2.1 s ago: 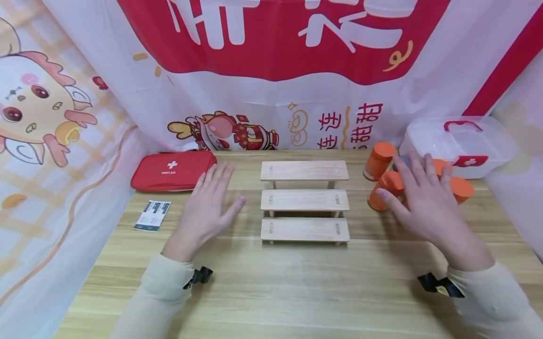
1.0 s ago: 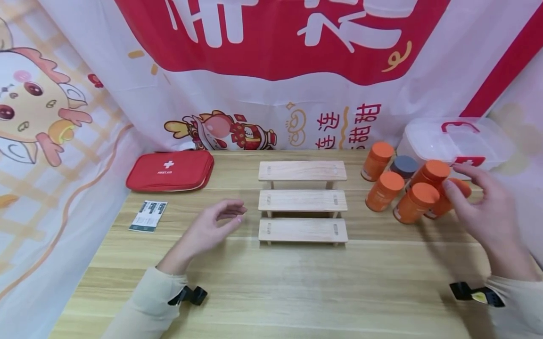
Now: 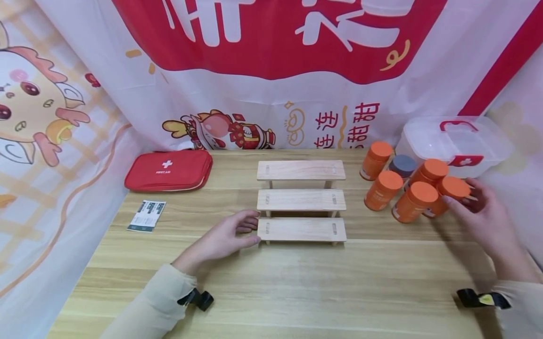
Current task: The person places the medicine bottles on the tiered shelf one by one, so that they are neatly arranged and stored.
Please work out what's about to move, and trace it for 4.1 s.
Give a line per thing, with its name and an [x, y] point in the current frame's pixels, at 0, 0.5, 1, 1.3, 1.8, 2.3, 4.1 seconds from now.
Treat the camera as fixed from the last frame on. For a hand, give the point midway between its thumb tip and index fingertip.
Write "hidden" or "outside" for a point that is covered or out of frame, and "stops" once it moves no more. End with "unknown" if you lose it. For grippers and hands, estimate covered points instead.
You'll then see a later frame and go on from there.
orange medicine bottle: [446, 197] [445, 196] [446, 195] [449, 194] [463, 186] [467, 175] [370, 149]
right hand: [448, 185] [445, 190] [448, 190] [453, 189] [471, 179] [478, 165] [375, 135]

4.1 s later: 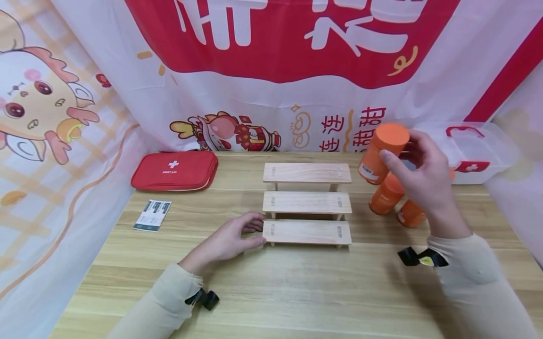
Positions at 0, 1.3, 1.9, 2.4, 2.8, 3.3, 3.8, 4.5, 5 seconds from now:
orange medicine bottle: [383, 153] [321, 155] [301, 155] [289, 154] stops
right hand: [383, 140] [319, 147] [299, 146] [287, 145] [283, 145] [282, 144] [286, 144] [316, 153] [342, 166]

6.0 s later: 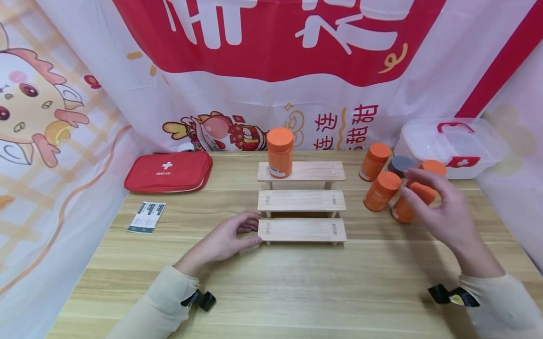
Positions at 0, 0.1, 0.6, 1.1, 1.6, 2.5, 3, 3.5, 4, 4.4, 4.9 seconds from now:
orange medicine bottle: [411, 203] [411, 203] [411, 203] [411, 203] [413, 203] [415, 202] [418, 201] [427, 189] [420, 180] [407, 173] [383, 163]
right hand: [398, 181] [403, 183] [419, 186] [418, 190] [414, 197] [417, 196] [419, 193] [429, 180] [423, 170] [408, 162] [382, 151]

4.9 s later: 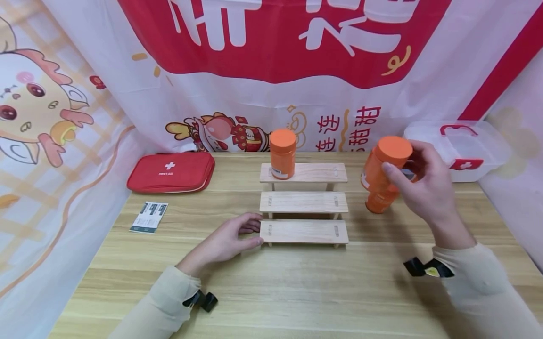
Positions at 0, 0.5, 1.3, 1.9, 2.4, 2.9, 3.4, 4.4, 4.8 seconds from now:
orange medicine bottle: [386, 165] [363, 157] [336, 153] [327, 155] stops
right hand: [385, 153] [363, 146] [336, 141] [325, 145] [324, 144] [324, 144] [337, 145] [384, 166] [394, 176]

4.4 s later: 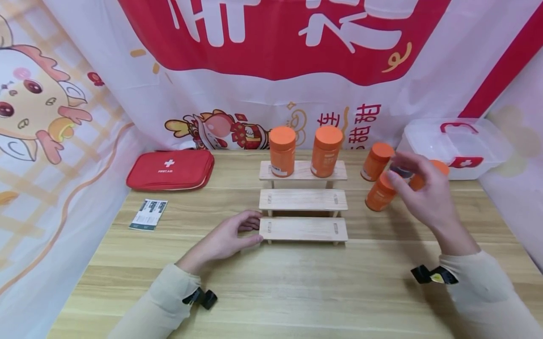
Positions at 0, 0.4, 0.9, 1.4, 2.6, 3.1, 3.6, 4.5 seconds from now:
right hand: [384, 163] [394, 174] [388, 179] [384, 181] [382, 185] [384, 185] [388, 185] [387, 179]

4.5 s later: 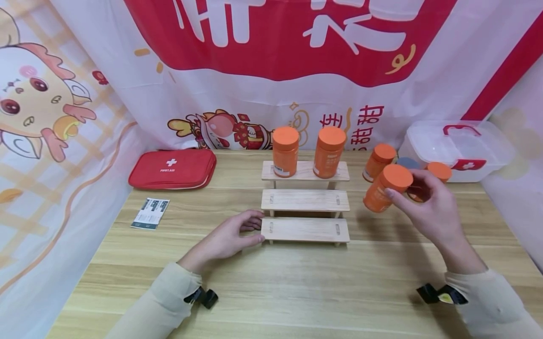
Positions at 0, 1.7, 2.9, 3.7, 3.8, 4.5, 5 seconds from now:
orange medicine bottle: [387, 188] [332, 181] [293, 185] [286, 184] stops
right hand: [389, 181] [334, 177] [294, 180] [284, 179] stops

